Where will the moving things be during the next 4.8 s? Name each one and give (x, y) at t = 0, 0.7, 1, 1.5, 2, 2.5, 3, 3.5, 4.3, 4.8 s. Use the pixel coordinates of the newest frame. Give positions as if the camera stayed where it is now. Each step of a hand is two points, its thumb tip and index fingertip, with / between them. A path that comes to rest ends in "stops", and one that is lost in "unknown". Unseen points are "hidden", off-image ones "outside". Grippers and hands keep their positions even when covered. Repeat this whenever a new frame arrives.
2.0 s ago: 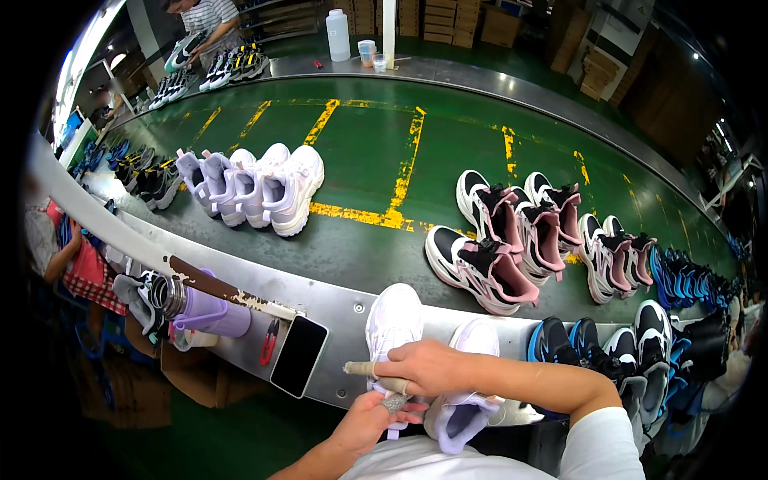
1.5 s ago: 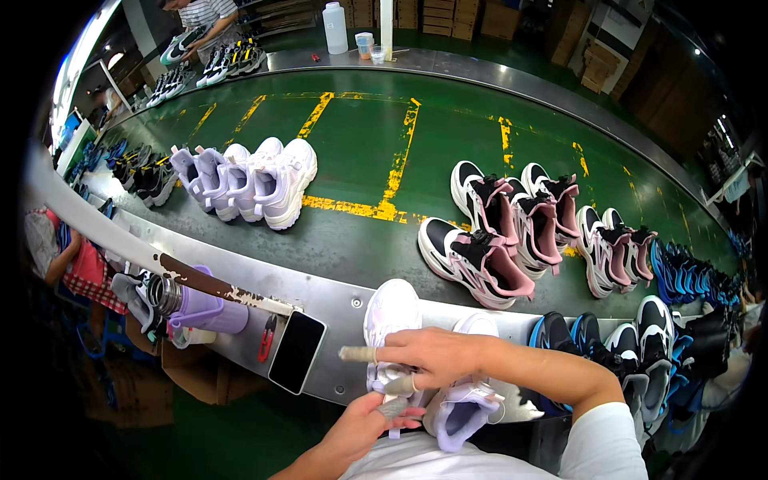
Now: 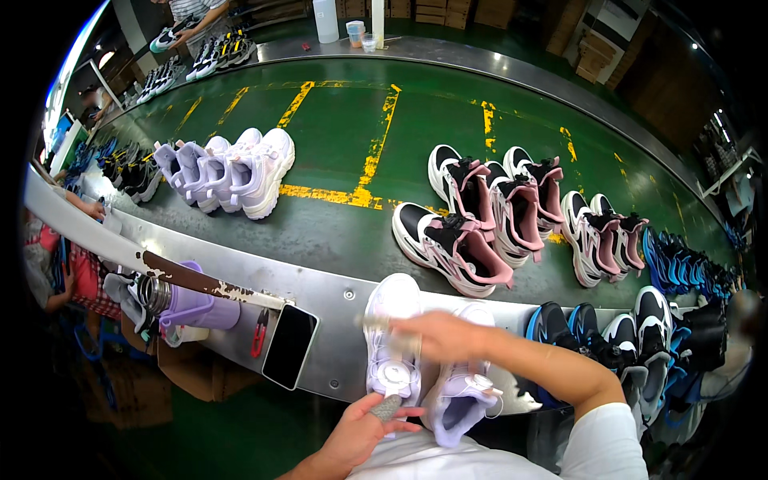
white and lilac sneaker: (394, 342) (399, 334) (403, 334) (408, 336) (412, 344) (415, 349) (425, 338) (432, 341) stops
white and lilac sneaker: (461, 378) (461, 378) (461, 378) (461, 378) (461, 378) (461, 378) (461, 378) (461, 378) (507, 376) (516, 364)
left hand: (394, 410)/(410, 394) (399, 412)/(415, 394) (401, 403)/(419, 395) (422, 411)/(437, 400) (432, 384)/(415, 373) (433, 391)/(421, 379) (431, 407)/(446, 407) (446, 412)/(455, 403) (499, 438)/(504, 424) (492, 426)/(492, 416)
right hand: (394, 354)/(367, 323) (428, 383)/(368, 367) (417, 390)/(377, 378) (423, 395)/(383, 375) (438, 351)/(416, 325) (454, 348)/(430, 317) (455, 395)/(423, 391) (459, 401)/(426, 393) (544, 400)/(519, 377) (520, 410)/(514, 387)

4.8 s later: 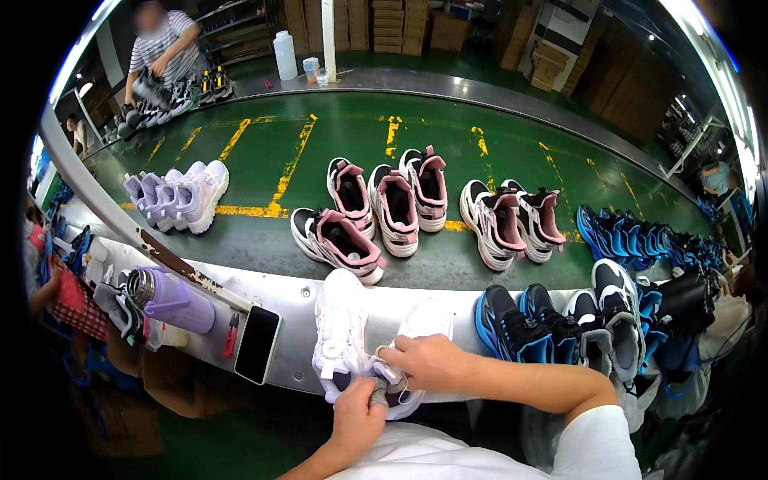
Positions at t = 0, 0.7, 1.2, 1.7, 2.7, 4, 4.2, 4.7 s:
white and lilac sneaker: (420, 348) (437, 351) (454, 351) (466, 353) (485, 357) (502, 357) (502, 351) (509, 350)
left hand: (378, 401)/(379, 391) (397, 386)/(420, 383) (415, 389)/(431, 393) (425, 411)/(444, 404) (448, 410)/(461, 407) (472, 412)/(477, 411) (474, 413)/(480, 410) (475, 418)/(485, 414)
right hand: (407, 386)/(393, 360) (436, 386)/(417, 373) (443, 389)/(418, 376) (448, 393)/(426, 375) (466, 391)/(443, 358) (481, 391)/(463, 368) (475, 400)/(453, 375) (484, 393)/(466, 377)

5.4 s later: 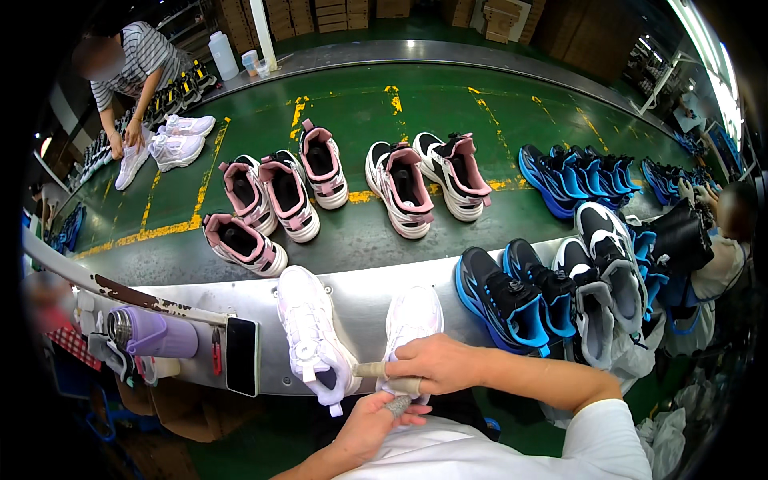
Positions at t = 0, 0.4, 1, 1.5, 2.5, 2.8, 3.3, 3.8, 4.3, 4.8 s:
white and lilac sneaker: (316, 336) (316, 336) (316, 336) (316, 336) (316, 336) (316, 336) (316, 336) (354, 320) (343, 321) (373, 188)
white and lilac sneaker: (410, 336) (418, 335) (424, 334) (434, 342) (442, 339) (449, 340) (451, 335) (433, 337) (408, 331) (437, 195)
black, white and pink sneaker: (400, 188) (400, 188) (400, 188) (400, 188) (400, 188) (400, 188) (400, 188) (400, 188) (400, 188) (481, 157)
black, white and pink sneaker: (452, 175) (452, 175) (452, 175) (452, 175) (452, 175) (452, 175) (452, 175) (452, 175) (452, 175) (516, 154)
left hand: (401, 413)/(420, 395) (413, 403)/(427, 394) (423, 398)/(435, 391) (426, 376)/(415, 361) (418, 381)/(440, 365) (432, 385)/(447, 367) (436, 390)/(445, 379) (403, 420)/(396, 394) (415, 405)/(412, 384) (425, 245)/(433, 216)
right hand: (406, 386)/(368, 362) (416, 388)/(381, 365) (420, 388)/(386, 367) (428, 401)/(435, 344) (440, 393)/(436, 348) (458, 385)/(446, 339) (459, 387)/(456, 361) (446, 378)/(446, 336) (410, 239)/(414, 196) (483, 185)/(493, 172)

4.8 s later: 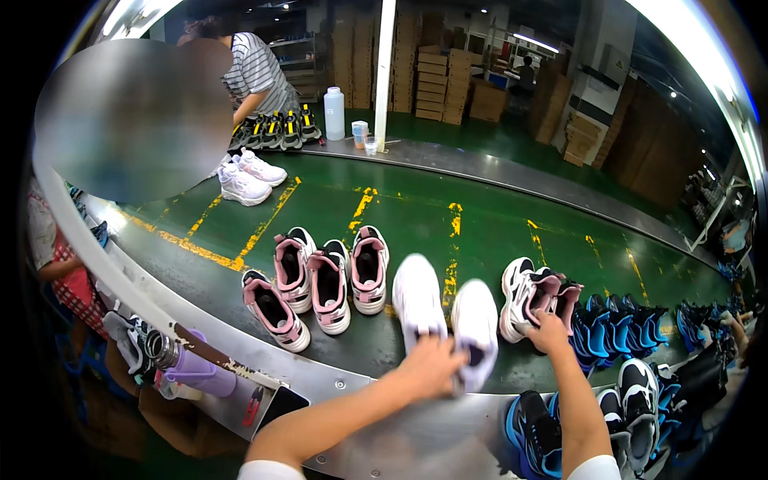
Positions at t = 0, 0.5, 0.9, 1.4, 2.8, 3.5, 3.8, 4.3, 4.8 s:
white and lilac sneaker: (419, 307) (439, 272) stops
white and lilac sneaker: (474, 332) (474, 296) stops
black, white and pink sneaker: (330, 286) (332, 283) (374, 405) (394, 450) (424, 443) (429, 450) (432, 455) (439, 460) (454, 453)
black, white and pink sneaker: (368, 269) (370, 270) (425, 386) (446, 432) (474, 433) (482, 432) (486, 438) (496, 449) (509, 443)
left hand: (448, 376)/(463, 354) (338, 323)/(335, 308) (394, 470)/(392, 451) (413, 473)/(409, 445) outside outside/(462, 478) outside outside outside/(425, 468)
right hand: (519, 328)/(532, 316) (380, 305)/(363, 273) (434, 425)/(420, 411) (456, 453)/(452, 425) (479, 475)/(468, 457) (492, 476)/(482, 458) (491, 477)/(484, 456) outside/(495, 449) outside/(447, 475)

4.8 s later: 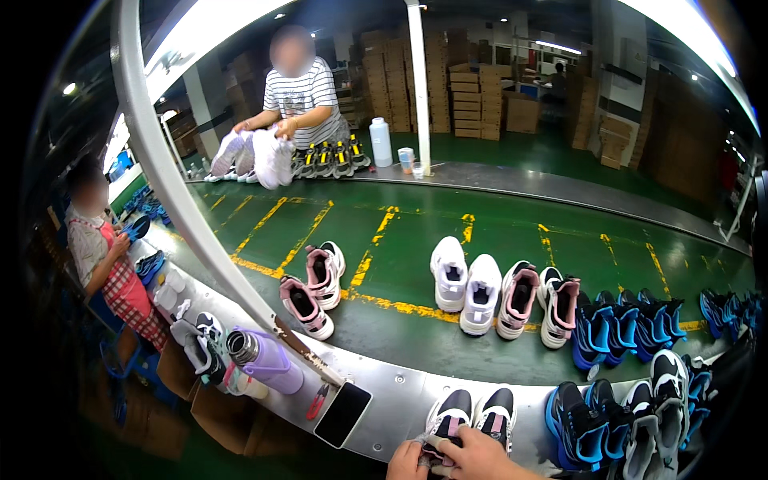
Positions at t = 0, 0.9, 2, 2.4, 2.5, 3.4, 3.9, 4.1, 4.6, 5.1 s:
black, white and pink sneaker: (448, 426) (463, 427) (493, 405) (500, 400) (502, 399) (507, 401) (510, 402) (520, 400) (519, 406) (533, 410)
black, white and pink sneaker: (494, 420) (502, 430) (523, 413) (531, 408) (534, 407) (538, 400) (541, 409) (545, 408) (555, 410) (555, 416)
left hand: (425, 458)/(426, 441) (458, 452)/(461, 444) (471, 463)/(474, 454) (476, 461)/(477, 449) (475, 460)/(479, 448) (480, 467)/(489, 459) (479, 474)/(492, 465) (492, 470)/(497, 459) (490, 462)/(494, 452) (506, 464)/(511, 453)
right hand: (440, 466)/(437, 442) (496, 446)/(498, 433) (499, 462)/(494, 448) (509, 451)/(502, 445) (514, 447)/(507, 443) (516, 458)/(511, 443) (519, 457)/(515, 443) (521, 457)/(518, 442) (531, 459)/(525, 446) (531, 456)/(527, 445)

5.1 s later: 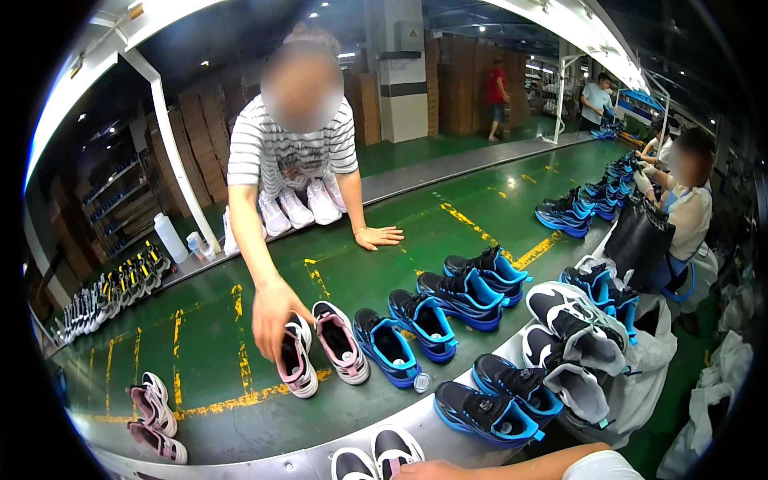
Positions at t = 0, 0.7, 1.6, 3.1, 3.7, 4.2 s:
black, white and pink sneaker: (354, 466) (360, 465) (369, 465) (389, 474) stops
black, white and pink sneaker: (397, 454) (404, 452) (418, 450) (433, 461) (427, 450) (427, 465)
left hand: outside outside outside outside outside/(433, 477) (173, 433)/(151, 415)
right hand: outside outside outside (320, 448)/(299, 438) outside (440, 476)/(417, 464)

